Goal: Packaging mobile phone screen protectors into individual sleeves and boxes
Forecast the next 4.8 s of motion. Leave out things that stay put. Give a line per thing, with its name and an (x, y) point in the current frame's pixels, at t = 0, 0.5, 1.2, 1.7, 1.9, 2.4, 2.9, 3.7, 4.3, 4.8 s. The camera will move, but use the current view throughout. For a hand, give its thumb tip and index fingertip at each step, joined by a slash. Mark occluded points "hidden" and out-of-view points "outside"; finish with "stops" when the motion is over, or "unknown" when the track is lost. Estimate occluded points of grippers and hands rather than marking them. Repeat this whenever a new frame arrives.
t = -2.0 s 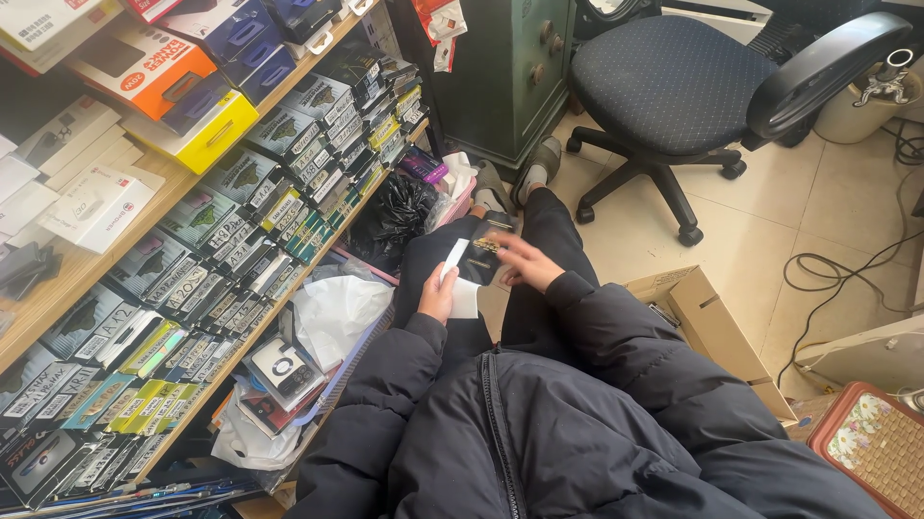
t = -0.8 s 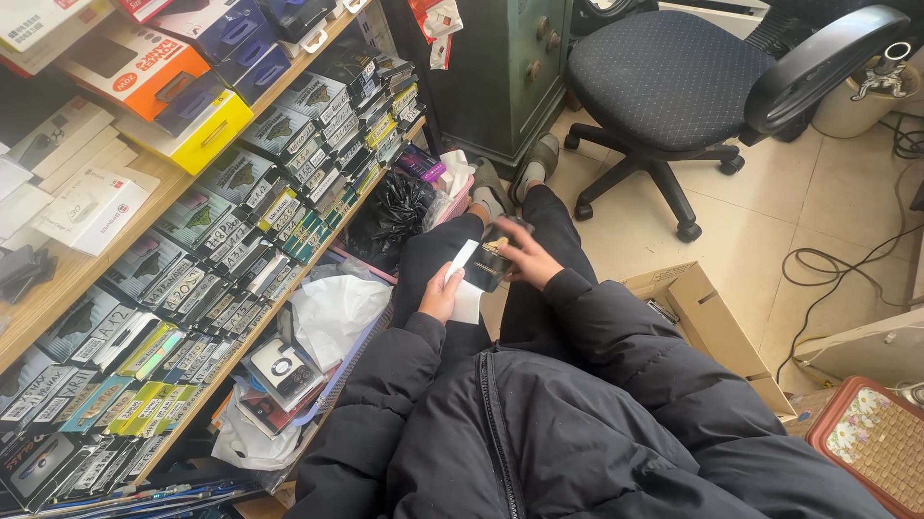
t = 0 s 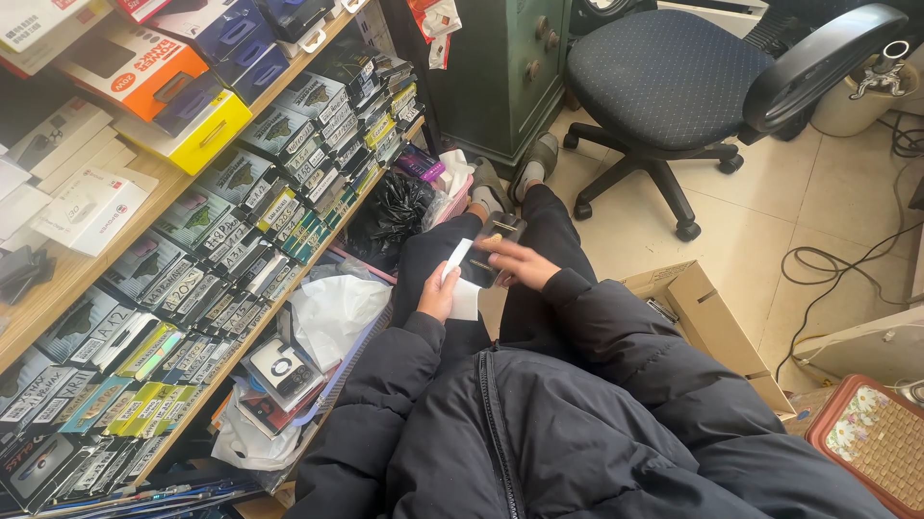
right hand: (488, 256)/(477, 239) (505, 242)/(511, 212) (506, 238)/(511, 212) (483, 269)/(474, 270) (503, 239)/(501, 218) (480, 275)/(465, 274) (488, 259)/(477, 242) (478, 277)/(465, 280) (485, 260)/(470, 251) (505, 239)/(513, 211)

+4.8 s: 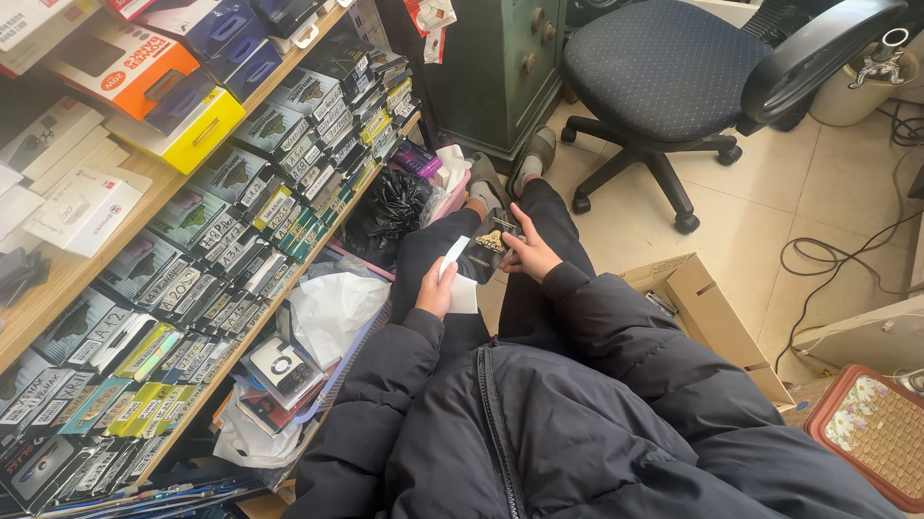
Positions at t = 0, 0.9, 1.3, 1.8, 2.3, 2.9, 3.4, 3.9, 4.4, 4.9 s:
right hand: (503, 234)/(511, 205) (489, 250)/(475, 240) (481, 264)/(474, 271) (494, 245)/(488, 221) (498, 240)/(493, 215) (489, 253)/(475, 234) (479, 274)/(465, 273) (491, 250)/(480, 234) (496, 240)/(485, 226) (481, 271)/(465, 270)

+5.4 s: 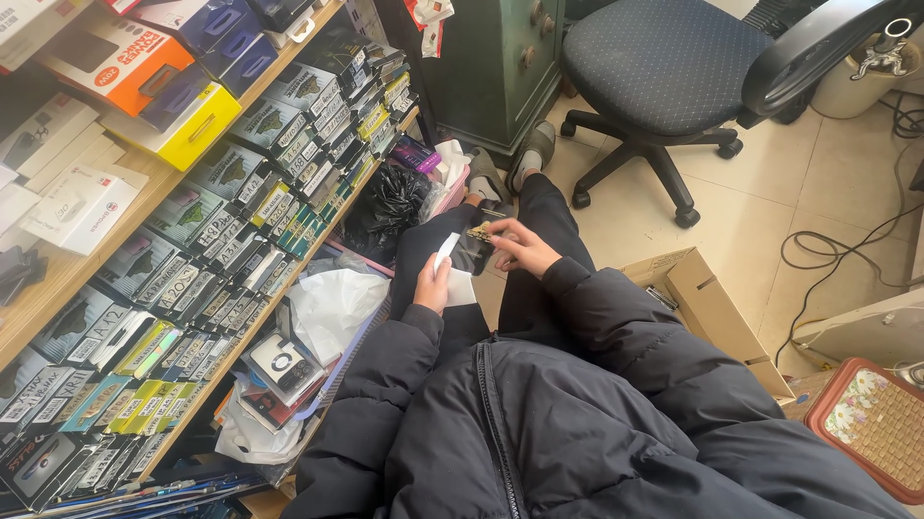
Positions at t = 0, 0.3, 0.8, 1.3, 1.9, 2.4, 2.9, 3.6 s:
black screen protector with gold logo: (479, 235) (485, 241) (490, 242) (495, 236) (504, 226) (502, 212) (494, 225) (491, 231)
white paper sleeve: (455, 275) (458, 279) (461, 279) (472, 286) (478, 289) stops
left hand: (449, 257)/(443, 252) (454, 259)/(448, 252) (456, 259)/(456, 255) (471, 263)/(474, 266) (462, 262)/(463, 262) (475, 262)/(477, 264) stops
right hand: (493, 238)/(488, 229) (497, 235)/(497, 210) (495, 237)/(491, 211) (496, 231)/(497, 224) (502, 214)/(518, 208) (507, 215)/(510, 210) (501, 224)/(500, 219) (497, 238)/(510, 197)

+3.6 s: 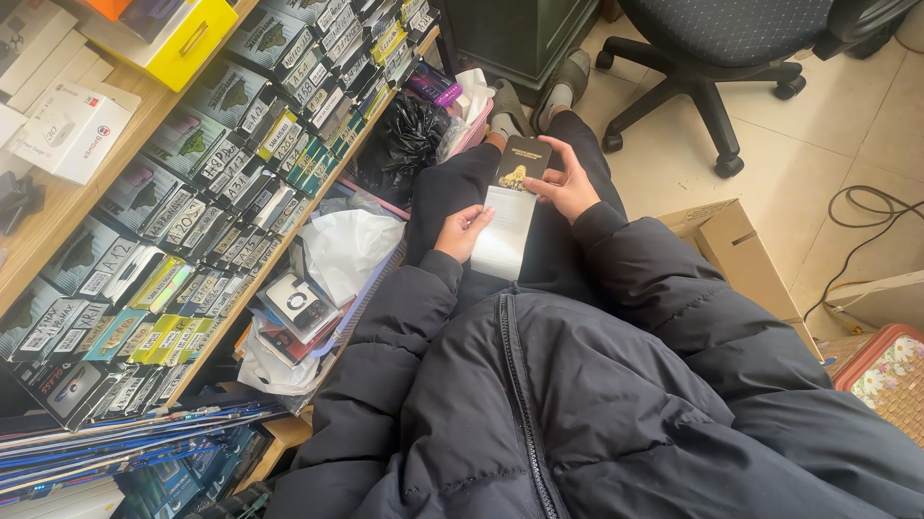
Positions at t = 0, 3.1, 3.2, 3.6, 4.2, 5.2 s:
white paper sleeve: (502, 234) (584, 177) (599, 168) (732, 244) (689, 328) hidden
right hand: (523, 182)/(540, 136) (619, 148)/(622, 146) (641, 142)/(644, 143) (773, 237)/(776, 235) (722, 319)/(725, 314) (647, 327)/(661, 322)

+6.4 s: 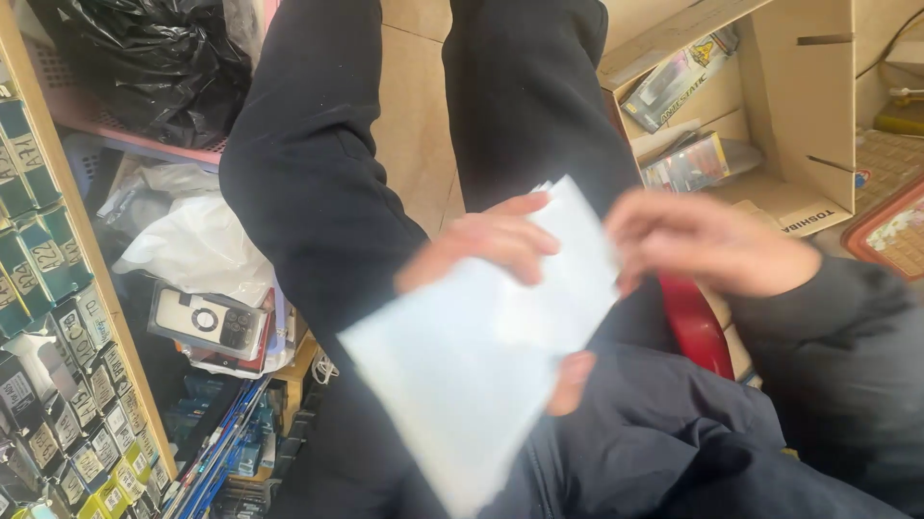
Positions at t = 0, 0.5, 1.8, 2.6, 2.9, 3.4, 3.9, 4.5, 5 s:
stack of white sleeves: (484, 339) (515, 263) (242, 236) (184, 253) (184, 238) hidden hidden hidden hidden
Super X Glass retail box: (679, 81) (675, 80) (584, 182) (344, 231) (341, 236) (339, 165) (308, 190) (321, 200) (333, 210)
left hand: (567, 319)/(530, 265) (591, 275)/(523, 250) (199, 239)/(155, 180) (125, 273)/(108, 242) (151, 235)/(116, 213) (217, 214)/(182, 161) (183, 219)/(211, 175) (207, 208)/(232, 184) (215, 204)/(217, 176)
right hand: (651, 246)/(606, 236) (670, 69)/(696, 77) (551, 212)/(486, 80) (432, 250)/(361, 208) (431, 255)/(357, 210) (408, 176)/(355, 149) (407, 191)/(359, 158) (393, 171)/(380, 182) (409, 205)/(394, 189)

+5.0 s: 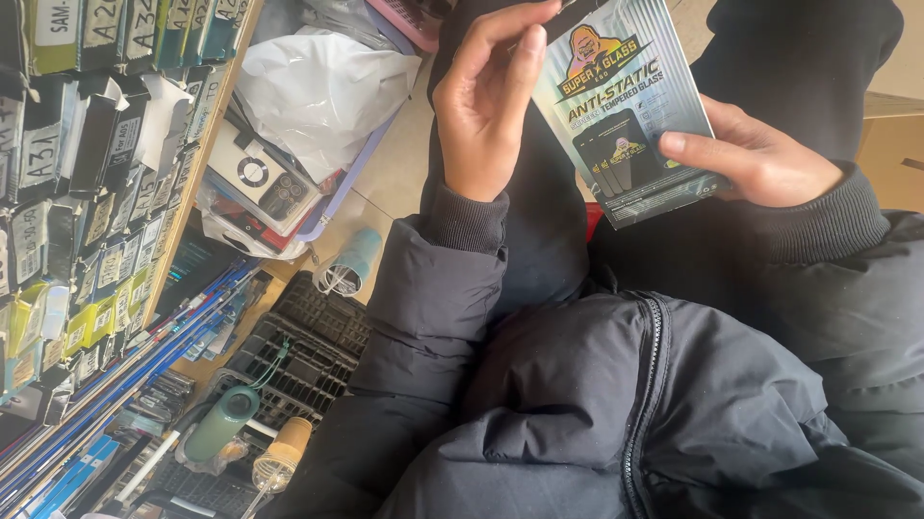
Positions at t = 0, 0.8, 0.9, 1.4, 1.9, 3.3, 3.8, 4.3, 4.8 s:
Super X Glass retail box: (624, 108) (647, 152) (648, 157) (646, 173) (662, 163) (809, 246) (787, 255) (743, 236) hidden
left hand: (532, 41)/(550, 13) (609, 84)/(626, 77) (611, 91)/(621, 95) (609, 107)/(619, 106) (630, 122)/(625, 56) (646, 95)/(652, 74) (647, 95)/(653, 76) (638, 97)/(647, 70) (639, 101)/(642, 72)
right hand: (662, 141)/(621, 122) (695, 67)/(671, 57) (700, 75)/(680, 67) (690, 76)/(675, 79) (672, 106)/(686, 44) (812, 253)/(835, 242) (819, 260)/(844, 261) (729, 260)/(722, 276) (723, 224)/(739, 181)

